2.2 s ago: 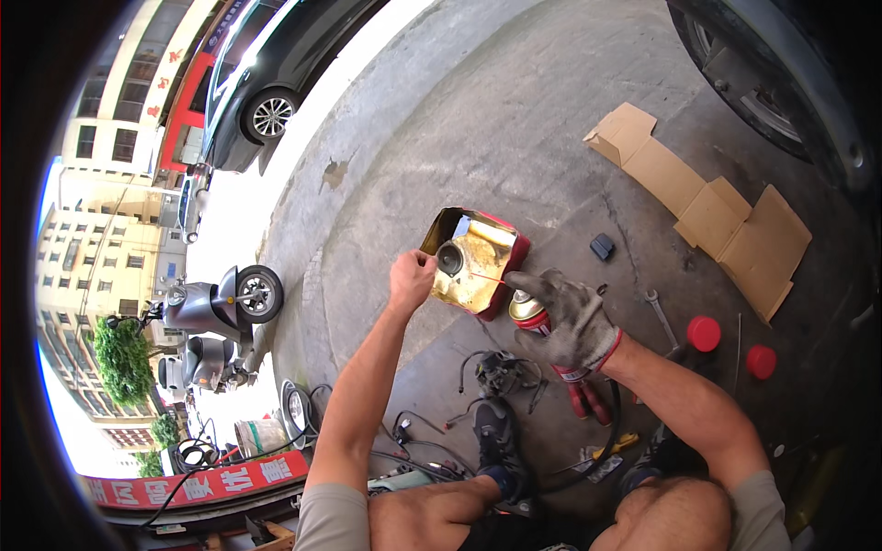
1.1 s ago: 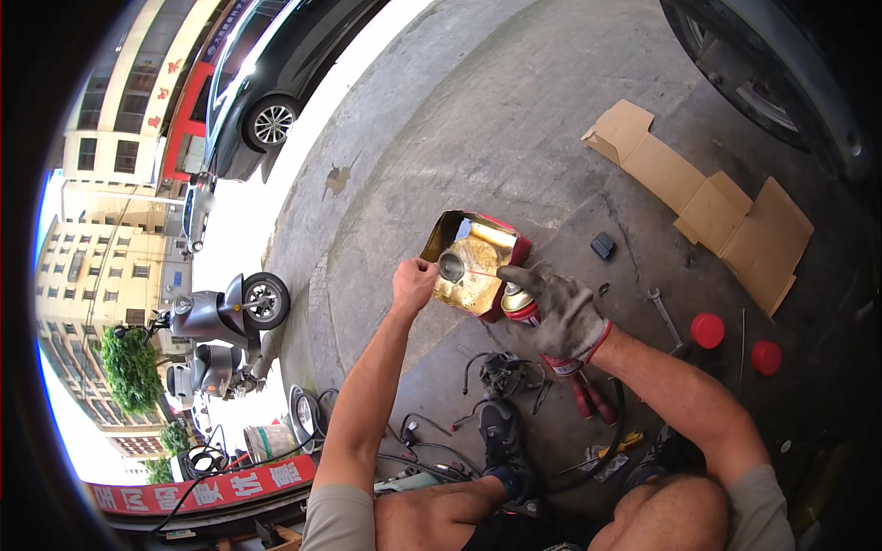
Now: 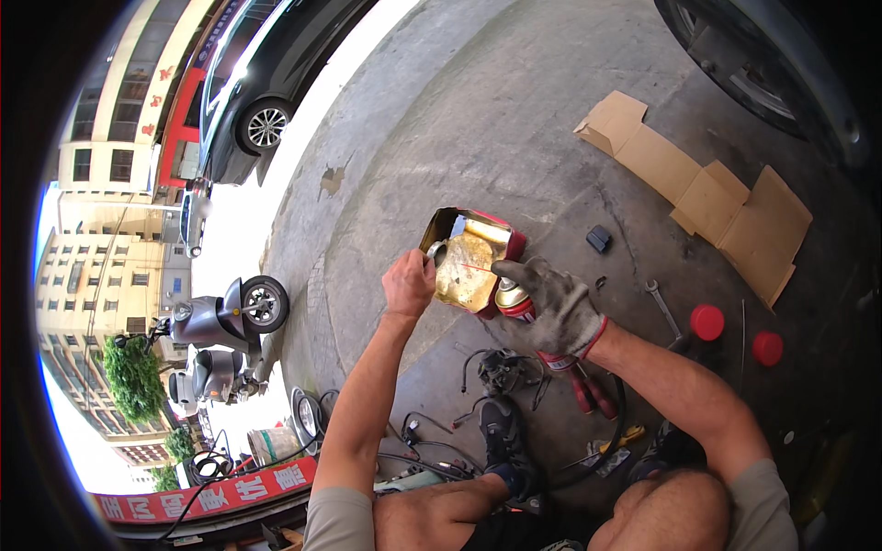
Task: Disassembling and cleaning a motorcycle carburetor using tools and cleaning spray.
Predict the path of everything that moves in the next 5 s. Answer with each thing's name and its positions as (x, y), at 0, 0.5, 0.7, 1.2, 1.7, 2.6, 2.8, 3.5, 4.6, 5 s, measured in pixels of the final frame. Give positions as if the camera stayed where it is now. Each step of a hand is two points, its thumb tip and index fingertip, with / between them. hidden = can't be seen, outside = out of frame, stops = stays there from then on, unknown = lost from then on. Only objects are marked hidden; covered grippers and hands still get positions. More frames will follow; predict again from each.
red aerosol cleaner can with straw: (515, 303) (514, 303) (514, 303) (513, 304) (531, 296) (661, 223) stops
round metal carburetor cap: (437, 253) (436, 256) (438, 256) (440, 257) (444, 260) (435, 253) (436, 249) (511, 219) stops
metal air blow gun on black hose: hidden hidden hidden hidden hidden (579, 300) (579, 300) (563, 263) (562, 243) (563, 241)
left hand: (429, 262)/(423, 264) (423, 257)/(416, 262) (423, 257)/(417, 263) (423, 258)/(418, 265) (427, 260)/(422, 266) (429, 266)/(424, 268) (430, 263)/(424, 265) (498, 219)/(494, 231) (501, 217)/(492, 224) (499, 217)/(490, 223)
right hand: (506, 318)/(501, 266) (507, 319)/(500, 267) (508, 319)/(500, 268) (507, 320)/(498, 269) (520, 313)/(519, 256) (651, 235)/(677, 190) (610, 298)/(622, 257) (556, 274)/(566, 254) (547, 249)/(559, 231) (546, 250)/(559, 232)

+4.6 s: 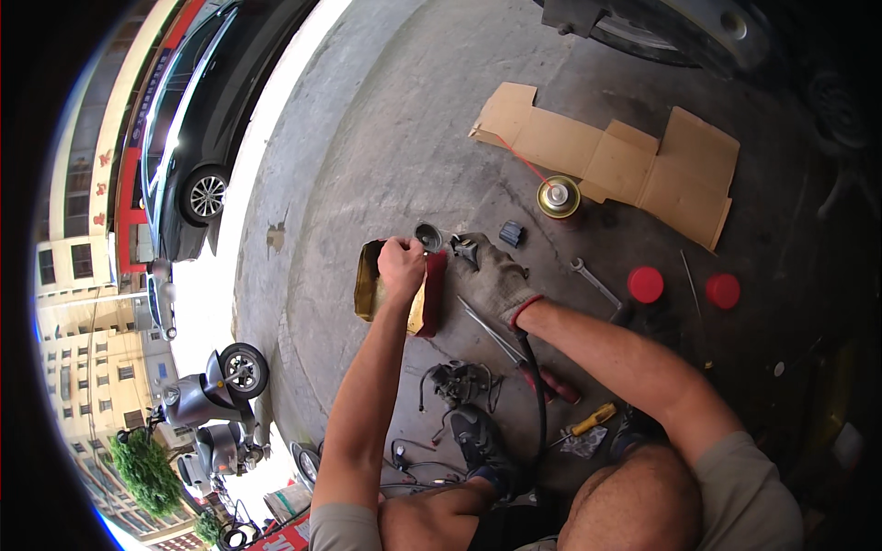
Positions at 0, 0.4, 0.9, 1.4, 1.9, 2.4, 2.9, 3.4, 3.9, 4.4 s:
round metal carburetor cap: (429, 237) (425, 238) (422, 237) (425, 241) (432, 243) (437, 244) (438, 243) (443, 245) (443, 272) (427, 276)
metal air blow gun on black hose: (466, 251) (465, 250) (464, 256) (469, 251) (469, 251) (472, 246) (474, 248) (525, 265) (482, 289) (540, 246)
left hand: (414, 239)/(409, 248) (412, 240)/(407, 247) (408, 241)/(404, 248) (412, 244)/(407, 250) (417, 248)/(413, 254) (420, 249)/(418, 256) (420, 248)/(419, 256) (424, 252)/(422, 258) (427, 276)/(425, 282) (412, 283)/(413, 291)
right hand: (455, 260)/(465, 239) (454, 262)/(463, 241) (456, 264)/(464, 240) (461, 263)/(469, 240) (460, 263)/(468, 242) (458, 259)/(468, 236) (460, 263)/(468, 236) (522, 277)/(530, 257) (483, 297)/(484, 270) (540, 258)/(554, 233)

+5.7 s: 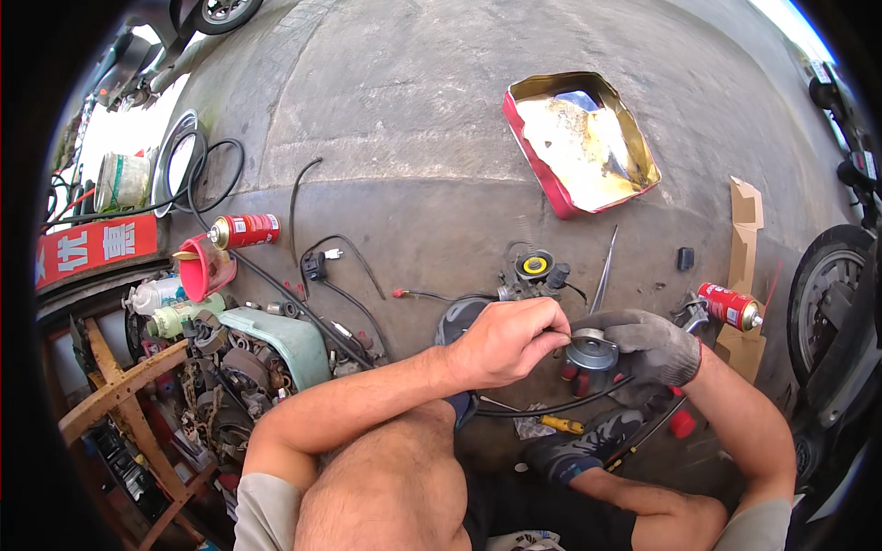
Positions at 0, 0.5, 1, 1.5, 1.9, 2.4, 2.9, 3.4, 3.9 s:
round metal carburetor cap: (591, 350) (578, 228) (553, 214) (552, 220) (547, 222) (541, 228) (535, 240) (531, 250) (532, 254)
left hand: (558, 340)/(559, 331) (516, 255)/(506, 236) (532, 242)/(519, 233) (545, 243)/(534, 238) (545, 247)/(536, 241) (545, 246)/(532, 242) (518, 262)/(515, 239) stops
right hand: (612, 339)/(573, 338) (585, 210)/(570, 224) (557, 198)/(555, 214) (555, 202)/(552, 214) (546, 205)/(545, 217) (543, 220)/(546, 218) (534, 236)/(543, 224) (527, 247)/(542, 234) (528, 253)/(542, 237)

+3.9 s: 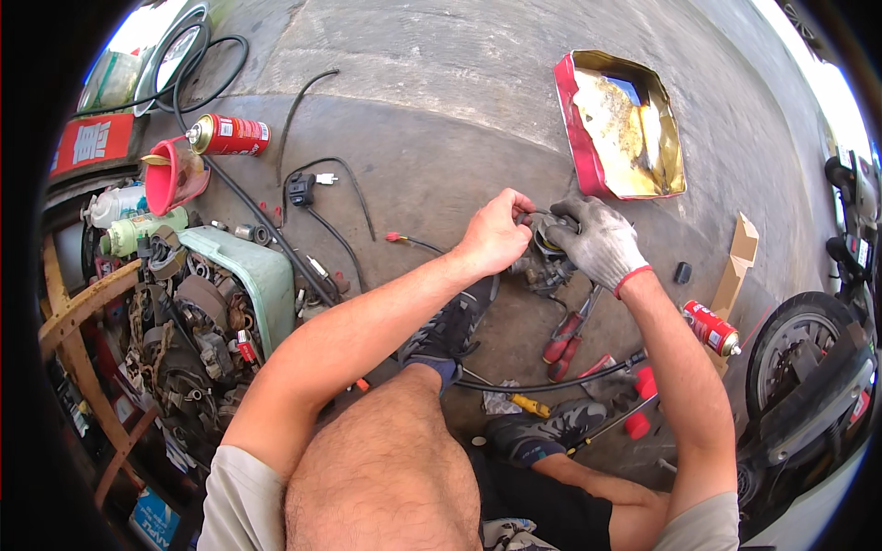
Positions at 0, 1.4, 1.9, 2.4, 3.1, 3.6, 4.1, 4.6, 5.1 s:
round metal carburetor cap: (546, 227) (547, 230) (544, 229) (543, 231) (543, 233) (541, 231) (543, 230) (541, 235) (528, 255)
left hand: (520, 229)/(525, 209) (523, 233)/(525, 209) (523, 231)/(525, 210) (527, 232)/(525, 210) (532, 236)/(525, 214) (532, 231)/(521, 215) (551, 228)/(519, 228) (550, 229)/(518, 230) (530, 253)/(513, 223)
right hand: (548, 225)/(561, 213) (550, 234)/(560, 218) (548, 234)/(559, 219) (547, 236)/(558, 220) (549, 236)/(558, 223) (548, 235)/(554, 221) (547, 237)/(557, 211) (559, 260)/(586, 235) (525, 296)/(561, 262)

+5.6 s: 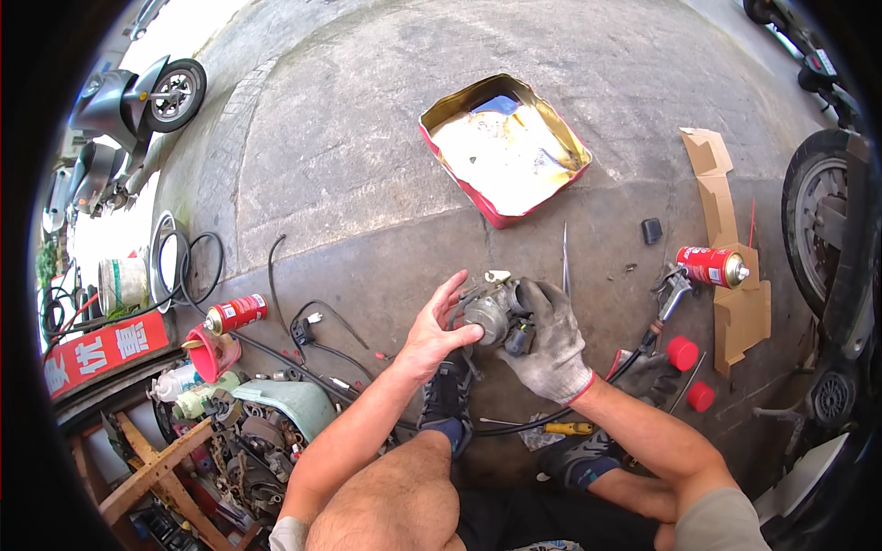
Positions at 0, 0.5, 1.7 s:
round metal carburetor cap: (484, 321) (505, 316) (492, 308)
motorcycle carburetor body: (502, 311) (496, 291) (476, 278)
left hand: (485, 334)/(462, 272) (505, 329)/(468, 249) (492, 317)/(458, 237)
right hand: (505, 349)/(529, 281) (513, 329)/(540, 259) (508, 321)/(514, 245)

